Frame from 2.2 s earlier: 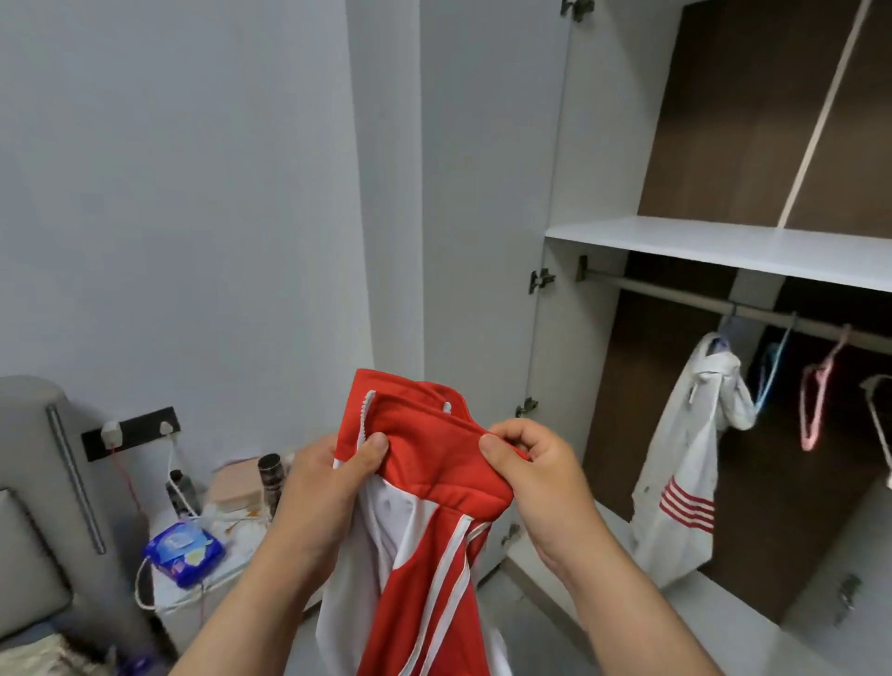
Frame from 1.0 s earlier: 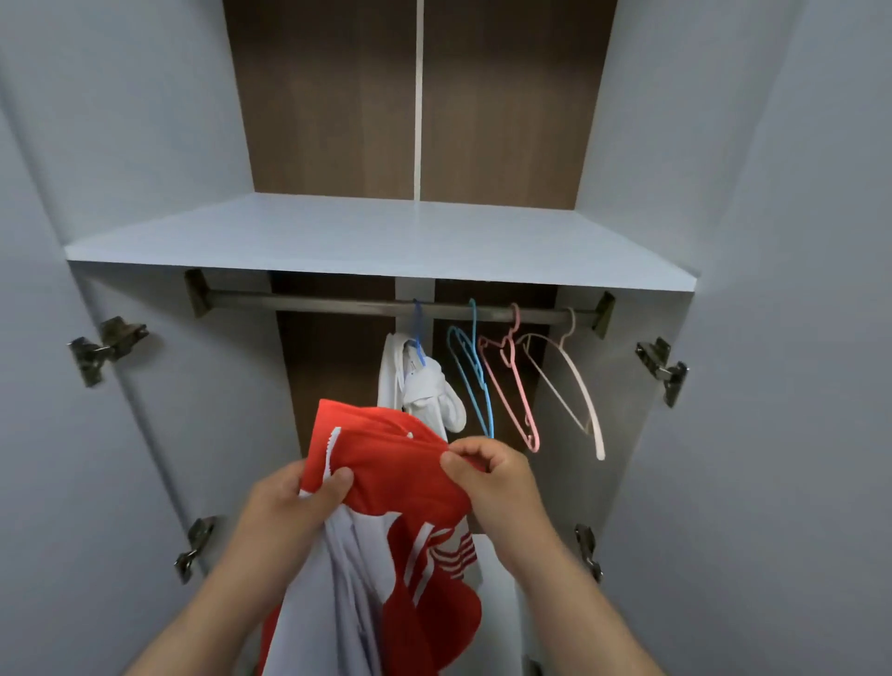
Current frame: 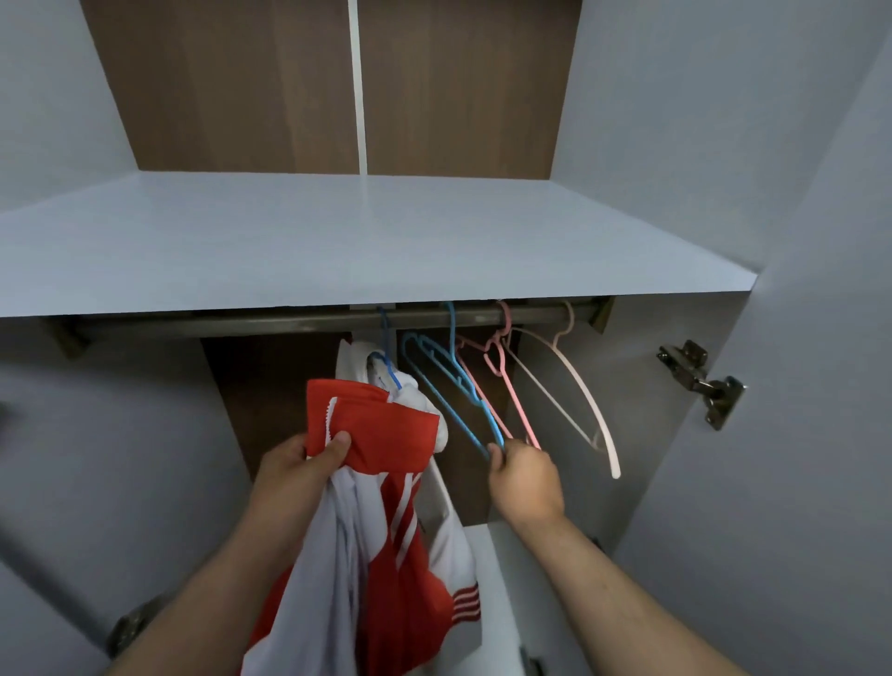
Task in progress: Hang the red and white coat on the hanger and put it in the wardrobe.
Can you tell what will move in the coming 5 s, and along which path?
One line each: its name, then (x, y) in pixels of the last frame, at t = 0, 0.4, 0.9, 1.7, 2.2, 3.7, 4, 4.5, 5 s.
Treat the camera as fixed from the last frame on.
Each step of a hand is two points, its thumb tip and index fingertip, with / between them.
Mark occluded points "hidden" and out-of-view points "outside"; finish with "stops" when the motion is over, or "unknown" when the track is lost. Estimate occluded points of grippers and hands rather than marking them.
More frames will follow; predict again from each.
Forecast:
red and white zip jacket: (362, 537) (375, 518) (388, 516) outside hidden hidden hidden hidden hidden
light blue plastic hanger: (454, 379) (458, 378) (473, 382) (596, 638) hidden hidden hidden hidden hidden
left hand: (348, 431)/(352, 435) (374, 433)/(384, 437) (395, 428)/(405, 429) outside unknown
right hand: (492, 441)/(496, 463) (506, 436)/(506, 466) (525, 449)/(513, 446) outside unknown

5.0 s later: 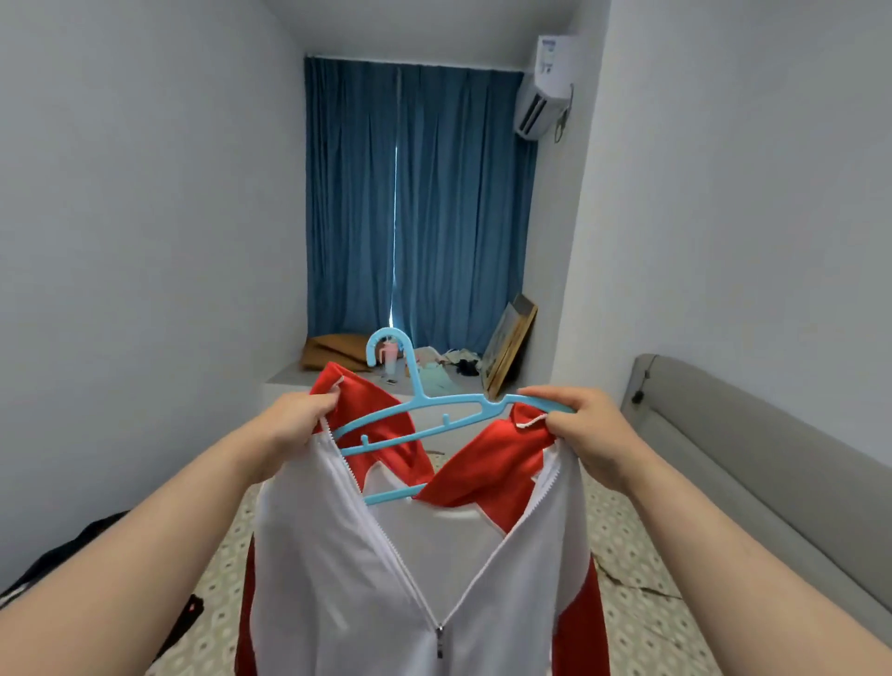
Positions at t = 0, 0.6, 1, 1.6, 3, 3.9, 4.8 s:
red and white zip jacket: (418, 557) (438, 573) (441, 564) (440, 548) (423, 528) (426, 499) (440, 490)
light blue plastic hanger: (418, 414) (452, 420) (441, 402) (420, 358) (438, 406) (473, 375) (481, 349)
left hand: (341, 390)/(350, 411) (403, 413)/(406, 438) (405, 414)/(400, 440) (381, 383)/(382, 405) (414, 386)/(401, 394) (368, 355)/(342, 399) (373, 357)/(354, 361)
right hand: (540, 430)/(513, 400) (592, 409)/(568, 387) (577, 387)/(578, 363) (607, 409)/(609, 386) (507, 398)/(540, 418) (542, 386)/(545, 393) (553, 355)/(550, 361)

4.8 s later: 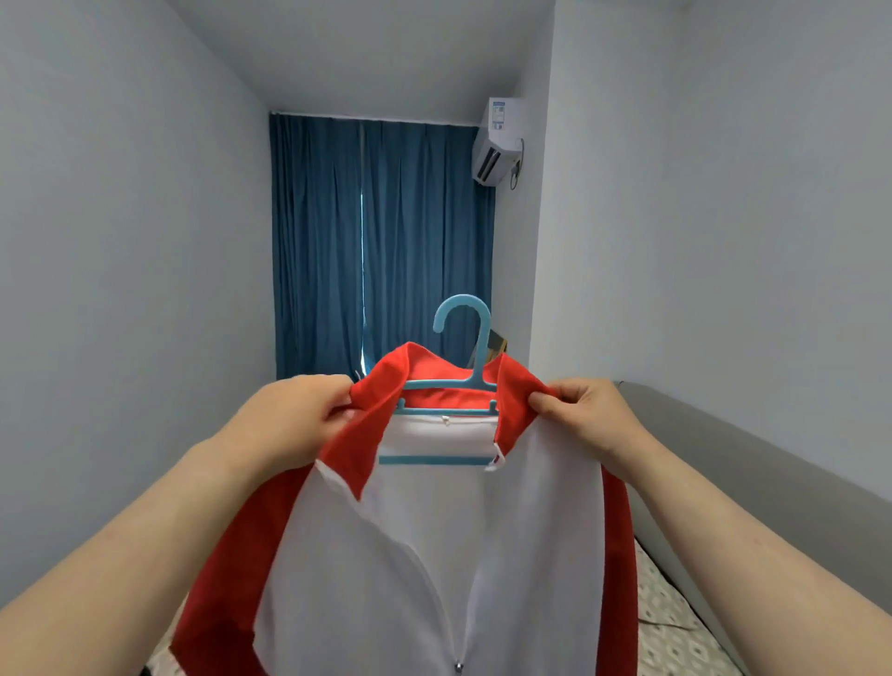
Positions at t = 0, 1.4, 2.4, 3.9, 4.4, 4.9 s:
red and white zip jacket: (432, 537) outside outside outside outside outside
light blue plastic hanger: (463, 396) (511, 506) (415, 662) outside stops
left hand: (361, 410)/(343, 415) (439, 501)/(383, 528) outside outside outside outside
right hand: (529, 397)/(526, 403) (564, 488)/(617, 526) (463, 650)/(484, 662) (318, 657)/(332, 671) (320, 667)/(329, 657) outside

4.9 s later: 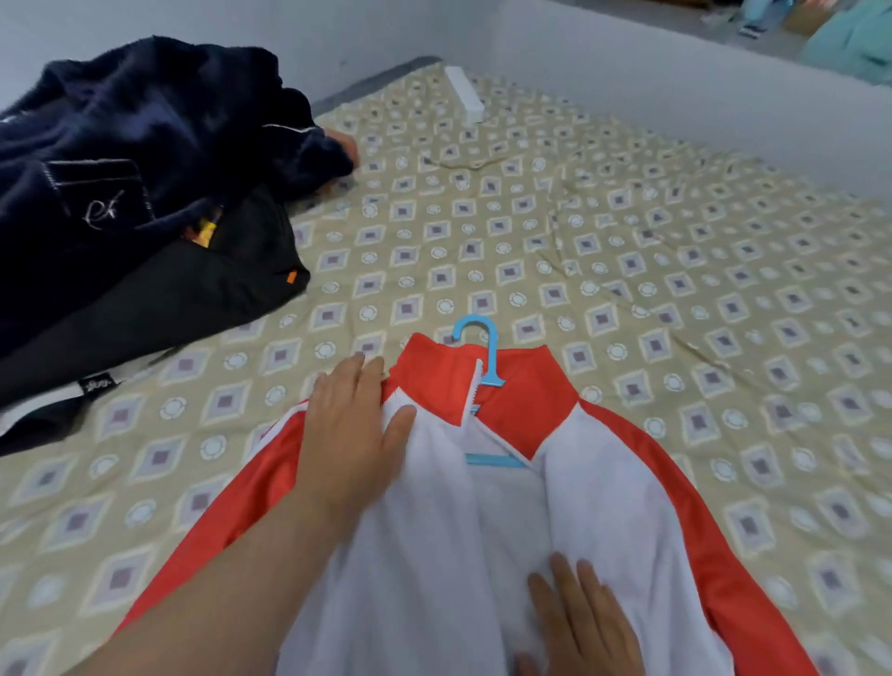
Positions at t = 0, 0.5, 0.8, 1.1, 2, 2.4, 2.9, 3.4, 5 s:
red and white zip jacket: (467, 551) outside outside (480, 674) (478, 658) (480, 660) (487, 627) (475, 570) outside
light blue plastic hanger: (491, 385) (491, 385) (491, 385) (491, 385) (491, 385) (491, 385) (491, 385) (491, 385) (501, 484)
left hand: (403, 404)/(381, 378) outside outside outside outside outside (502, 584)/(431, 508) (499, 584)/(428, 505) (235, 529)/(203, 467)
right hand: (527, 606)/(512, 571) outside outside outside outside (520, 501)/(504, 513) (507, 518)/(504, 524) (487, 456)/(493, 469) (533, 596)/(523, 616)

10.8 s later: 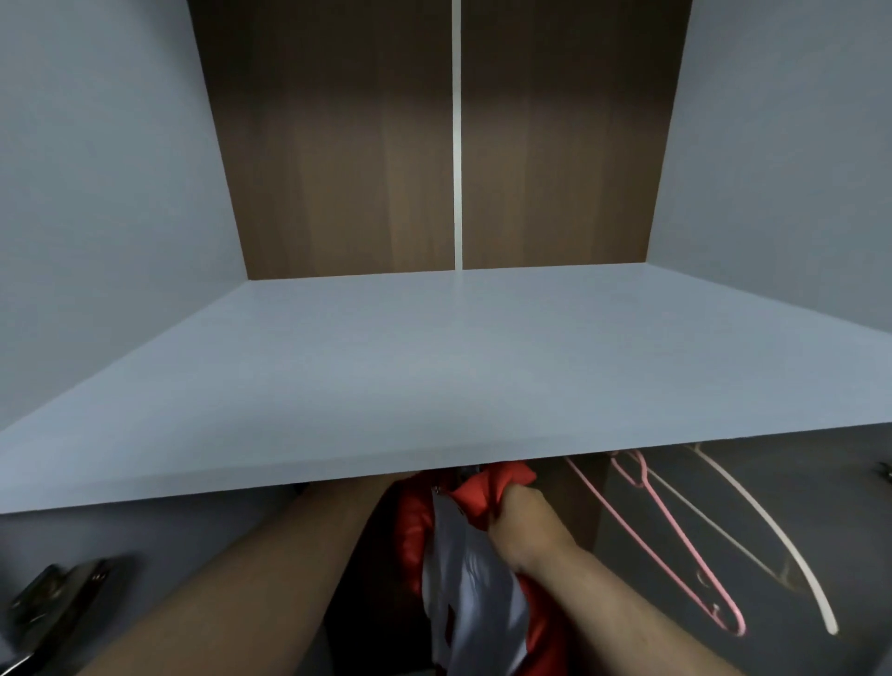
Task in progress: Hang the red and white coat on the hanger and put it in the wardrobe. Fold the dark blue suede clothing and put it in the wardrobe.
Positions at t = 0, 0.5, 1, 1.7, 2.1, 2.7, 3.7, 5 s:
red and white zip jacket: (474, 578) (473, 590) (557, 665) hidden hidden hidden hidden hidden
right hand: (491, 516)/(498, 523) (480, 521)/(496, 528) (725, 605)/(729, 595) unknown

